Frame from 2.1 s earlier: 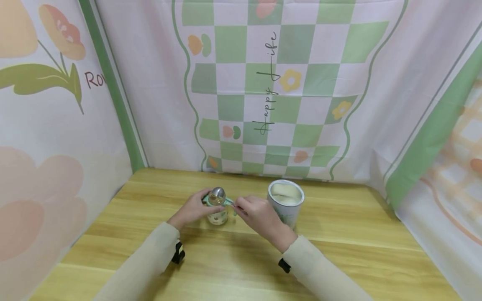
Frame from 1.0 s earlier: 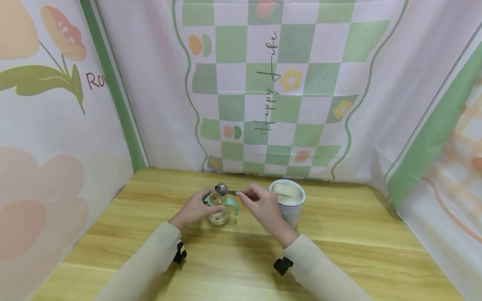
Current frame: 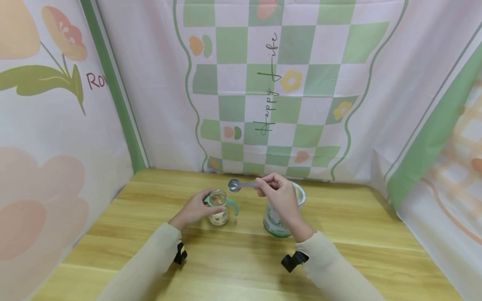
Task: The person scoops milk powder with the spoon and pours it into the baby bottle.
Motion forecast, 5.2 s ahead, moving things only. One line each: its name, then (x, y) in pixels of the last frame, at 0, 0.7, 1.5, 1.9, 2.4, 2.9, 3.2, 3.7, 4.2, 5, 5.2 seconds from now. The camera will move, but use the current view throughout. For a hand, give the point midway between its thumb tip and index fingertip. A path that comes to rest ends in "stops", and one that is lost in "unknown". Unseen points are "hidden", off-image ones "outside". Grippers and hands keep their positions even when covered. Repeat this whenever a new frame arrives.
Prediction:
metal measuring spoon: (242, 185) (270, 181) (289, 184) (294, 189) (294, 194) (290, 195) (288, 196) (286, 196) stops
left hand: (233, 199) (233, 199) (245, 188) (262, 187) (279, 191) (288, 193) (297, 196) stops
right hand: (268, 181) (297, 177) (315, 178) (317, 182) (312, 188) (306, 189) (302, 191) (298, 190) (295, 192) stops

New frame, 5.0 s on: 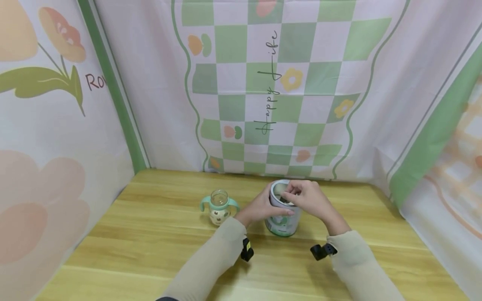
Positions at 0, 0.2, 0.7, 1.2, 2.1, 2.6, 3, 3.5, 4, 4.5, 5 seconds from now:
metal measuring spoon: (282, 198) (284, 197) (286, 193) (290, 192) (292, 190) (292, 188) (294, 187) (294, 183) (288, 180) (275, 180) (261, 181)
left hand: (299, 197) (299, 196) (299, 196) (298, 195) (297, 195) (298, 195) (297, 194) (299, 196) (287, 191) (275, 185) (258, 181)
right hand: (294, 196) (295, 194) (300, 186) (308, 184) (317, 184) (319, 182) (321, 180) (321, 177) (314, 174) (301, 172) (286, 172)

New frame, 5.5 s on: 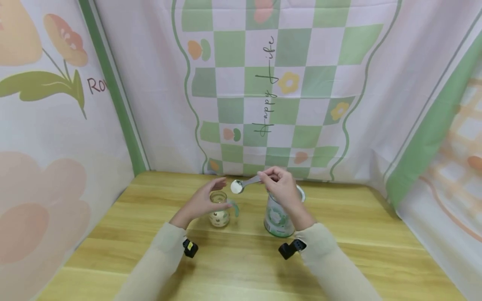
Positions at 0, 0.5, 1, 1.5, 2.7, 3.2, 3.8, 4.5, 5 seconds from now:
metal measuring spoon: (246, 183) (237, 186) (229, 188) (227, 190) (226, 200) (226, 200) (227, 197) (230, 188) (234, 185)
left hand: (239, 191) (233, 198) stops
right hand: (269, 175) (259, 178) (251, 180) (247, 184) (242, 204) (242, 207) (244, 203) (251, 187) (260, 178)

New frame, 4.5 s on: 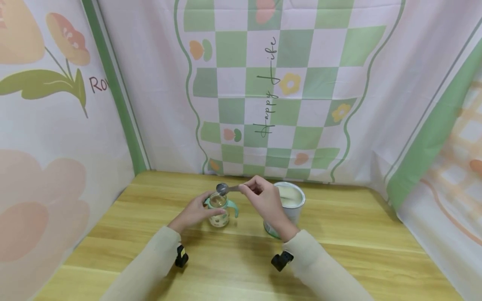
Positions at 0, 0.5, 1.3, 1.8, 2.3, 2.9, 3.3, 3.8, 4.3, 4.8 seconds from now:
metal measuring spoon: (230, 189) (234, 185) (262, 179) (278, 180) (291, 181) (292, 190) (292, 194) (291, 199) stops
left hand: (231, 200) (232, 201) (233, 202) (236, 198) (252, 191) (279, 190) (288, 192) (294, 194) (298, 198) (298, 198)
right hand: (251, 188) (260, 179) (289, 170) (305, 171) (317, 173) (314, 180) (309, 185) (307, 190) stops

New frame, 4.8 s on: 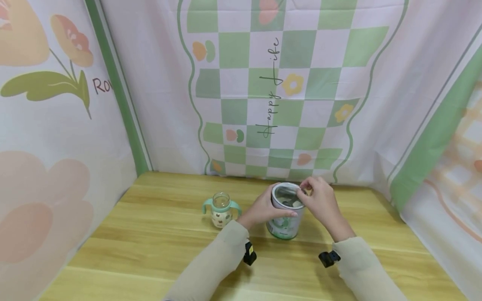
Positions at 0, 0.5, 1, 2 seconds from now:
left hand: (301, 198) (301, 198) (300, 198) (283, 193)

